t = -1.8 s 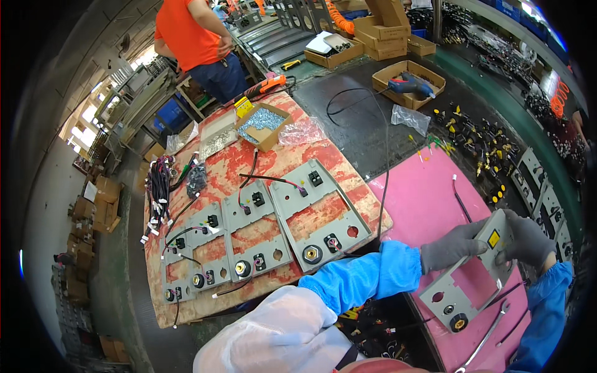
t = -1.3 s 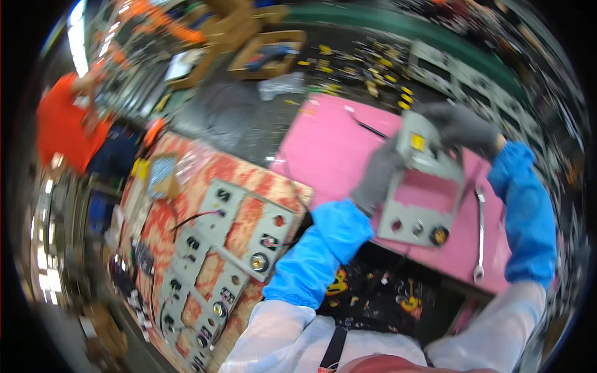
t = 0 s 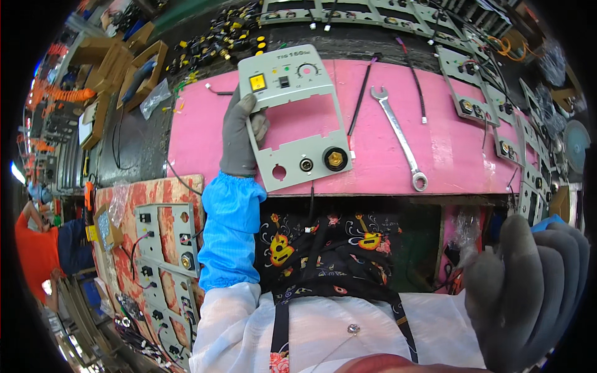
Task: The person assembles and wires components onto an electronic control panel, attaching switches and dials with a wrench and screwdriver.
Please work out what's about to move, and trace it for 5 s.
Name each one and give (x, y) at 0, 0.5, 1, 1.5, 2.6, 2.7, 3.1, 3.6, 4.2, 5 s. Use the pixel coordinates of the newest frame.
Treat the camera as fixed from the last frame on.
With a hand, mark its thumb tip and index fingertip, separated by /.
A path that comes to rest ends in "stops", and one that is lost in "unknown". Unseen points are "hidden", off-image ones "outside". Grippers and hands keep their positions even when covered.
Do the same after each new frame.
grey metal control panel: (296, 117) (305, 113) (543, 160) (534, 187) (527, 85) (521, 75) (521, 75) hidden hidden hidden
grey metal control panel: hidden (542, 110) (542, 110) (542, 110) (542, 110) (542, 110) (539, 103) (525, 95) (153, 120) (235, 98)
left hand: (249, 98)/(259, 79) (269, 78)/(283, 60) (483, 65)/(475, 30) (426, 103)/(420, 86) (413, 145)/(423, 99) (412, 147)/(422, 100) (422, 153)/(430, 107) (431, 150)/(429, 123) (314, 36)/(320, 14) (231, 75)/(258, 86)
right hand: (487, 268)/(527, 236) (378, 213)/(394, 170) (480, 181)/(467, 175) (501, 225)/(494, 214) (501, 89)/(504, 87) (511, 84)/(508, 87) (528, 108)/(529, 111) (438, 37)/(438, 33) (344, 90)/(350, 88) (303, 49)/(298, 46)

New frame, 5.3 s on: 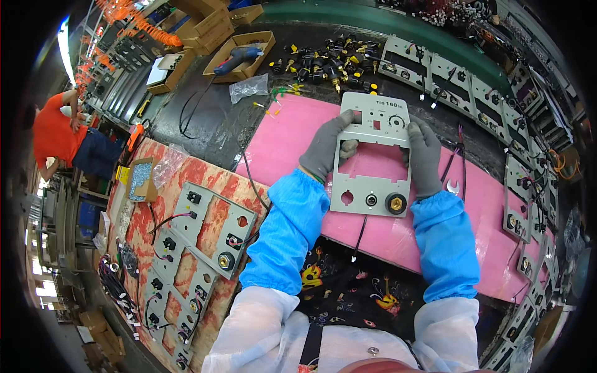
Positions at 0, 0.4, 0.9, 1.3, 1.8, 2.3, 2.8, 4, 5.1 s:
grey metal control panel: (373, 154) (372, 167) (354, 170) (331, 194) (330, 200) (368, 187) (311, 164) (370, 161) (371, 146)
yellow rocker switch: hidden hidden hidden hidden (285, 64) hidden hidden (387, 110) (386, 116)
left hand: (346, 108)/(363, 121) (363, 121)/(376, 133) (378, 128)/(387, 135) (349, 147)/(353, 134) (396, 142)/(398, 126) (394, 148)/(400, 134) (380, 133)/(388, 128) (380, 135)/(386, 113) (380, 120)/(388, 123)
right hand: (412, 125)/(405, 119) (437, 100)/(434, 89) (309, 61)/(305, 56) (302, 63)/(305, 57) (295, 67)/(288, 57) (327, 129)/(319, 127) (383, 104)/(365, 81) (388, 119)/(374, 95) (389, 126)/(391, 109)

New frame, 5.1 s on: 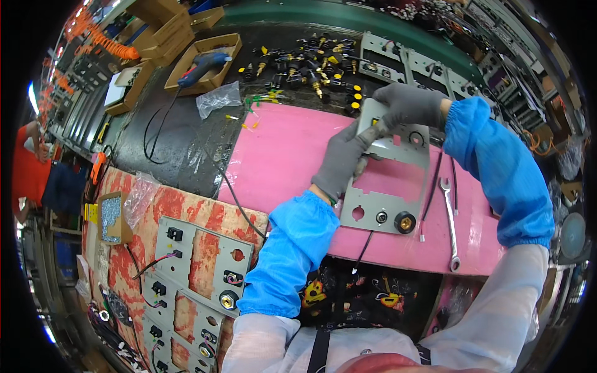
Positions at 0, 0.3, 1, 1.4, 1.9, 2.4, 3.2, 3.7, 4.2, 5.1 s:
black switch with cable: (433, 188) (433, 188) (433, 188) (433, 190) (486, 154) (472, 139) (426, 161) (419, 153) (400, 151) (398, 140)
left hand: (373, 129)/(378, 129) (371, 129)/(375, 133) (363, 124)/(367, 130) (363, 127)/(370, 133) (367, 126)/(375, 127) (368, 131)/(373, 122) (372, 128)/(376, 116) stops
right hand: (381, 133)/(378, 114) (370, 126)/(372, 112) (456, 128)/(453, 119) (449, 153)/(437, 148) (528, 164)/(524, 149) (517, 143)/(511, 123) (435, 188)/(439, 166) (423, 152)/(424, 125) (412, 147)/(398, 125) (408, 142)/(396, 111)

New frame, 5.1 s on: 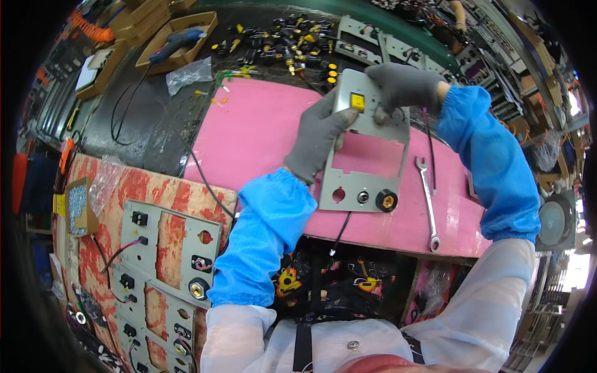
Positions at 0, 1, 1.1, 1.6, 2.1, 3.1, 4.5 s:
grey metal control panel: (366, 142) (352, 174) (375, 148) (367, 144) (368, 145) (360, 142) (361, 145)
silver combination wrench: (428, 203) (428, 203) (428, 203) (428, 203) (428, 203) hidden (423, 107)
yellow rocker switch: (357, 102) (368, 102) (369, 103) (355, 103) (357, 104) (354, 99) (347, 101)
small yellow indicator light: hidden hidden hidden (379, 97) (378, 100) hidden (364, 100)
left hand: (356, 112)/(355, 91) (348, 129)/(344, 112) (367, 110)/(370, 103) (352, 109)/(357, 99) (355, 109)/(358, 99) (351, 107)/(353, 89) (341, 108)/(347, 100)
right hand: (385, 120)/(373, 89) (245, 64)/(241, 60) (298, 28)/(292, 19) (384, 99)/(380, 92) (386, 103)/(384, 98) (371, 99)/(372, 97) (411, 147)/(419, 116)

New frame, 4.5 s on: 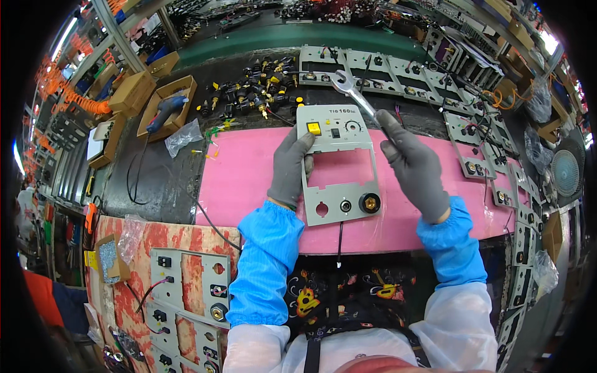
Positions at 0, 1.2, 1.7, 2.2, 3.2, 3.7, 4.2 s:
grey metal control panel: (338, 163) (341, 166) (352, 191) (351, 184) (336, 169) stops
silver combination wrench: (371, 112) (401, 186) hidden hidden hidden hidden hidden
small green indicator light: hidden hidden (208, 137) (242, 131) (336, 122) (335, 127) hidden
left hand: (308, 136)/(315, 128) (318, 132)/(326, 128) (336, 157)/(337, 152) (327, 133)/(331, 128) (304, 135)/(315, 138) (305, 134)/(315, 141) (307, 134)/(316, 136)
right hand: (379, 151)/(376, 121) (362, 137)/(351, 113) (219, 133)/(211, 133) (234, 99)/(224, 99) (346, 122)/(337, 118) (342, 125)/(333, 121) (336, 126)/(325, 120)

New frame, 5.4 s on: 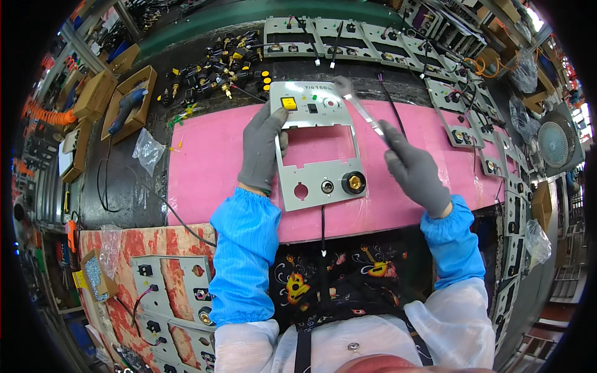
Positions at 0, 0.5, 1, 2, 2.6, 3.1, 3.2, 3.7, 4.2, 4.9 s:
grey metal control panel: (317, 145) (319, 143) (317, 143) (484, 161) (444, 129) (424, 112) stops
grey metal control panel: hidden hidden hidden (527, 167) (527, 167) (527, 167) (527, 167) (513, 151) (549, 152) (533, 212)
silver combination wrench: (371, 121) (351, 108) (388, 121) (411, 175) stops
black switch with cable: (312, 108) (315, 108) (307, 108) (455, 115) (389, 97) (370, 80) (370, 80) (370, 80) (370, 80) (385, 69)
left hand: (284, 111)/(289, 102) (286, 112)/(292, 103) (281, 112)/(288, 104) (430, 120)/(430, 100) (359, 135)/(347, 128) (355, 132)/(348, 125) (364, 134)/(357, 130) (371, 149)/(368, 142) (388, 142)/(382, 136) (401, 118)/(391, 96)
right hand: (390, 154)/(387, 125) (366, 139)/(360, 110) (388, 151)/(388, 124) (489, 189)/(483, 182) (450, 142)/(441, 140) (464, 158)/(455, 151) (511, 169)/(511, 164) (501, 162)/(502, 164) (539, 160)/(540, 162) (523, 241)/(516, 237)

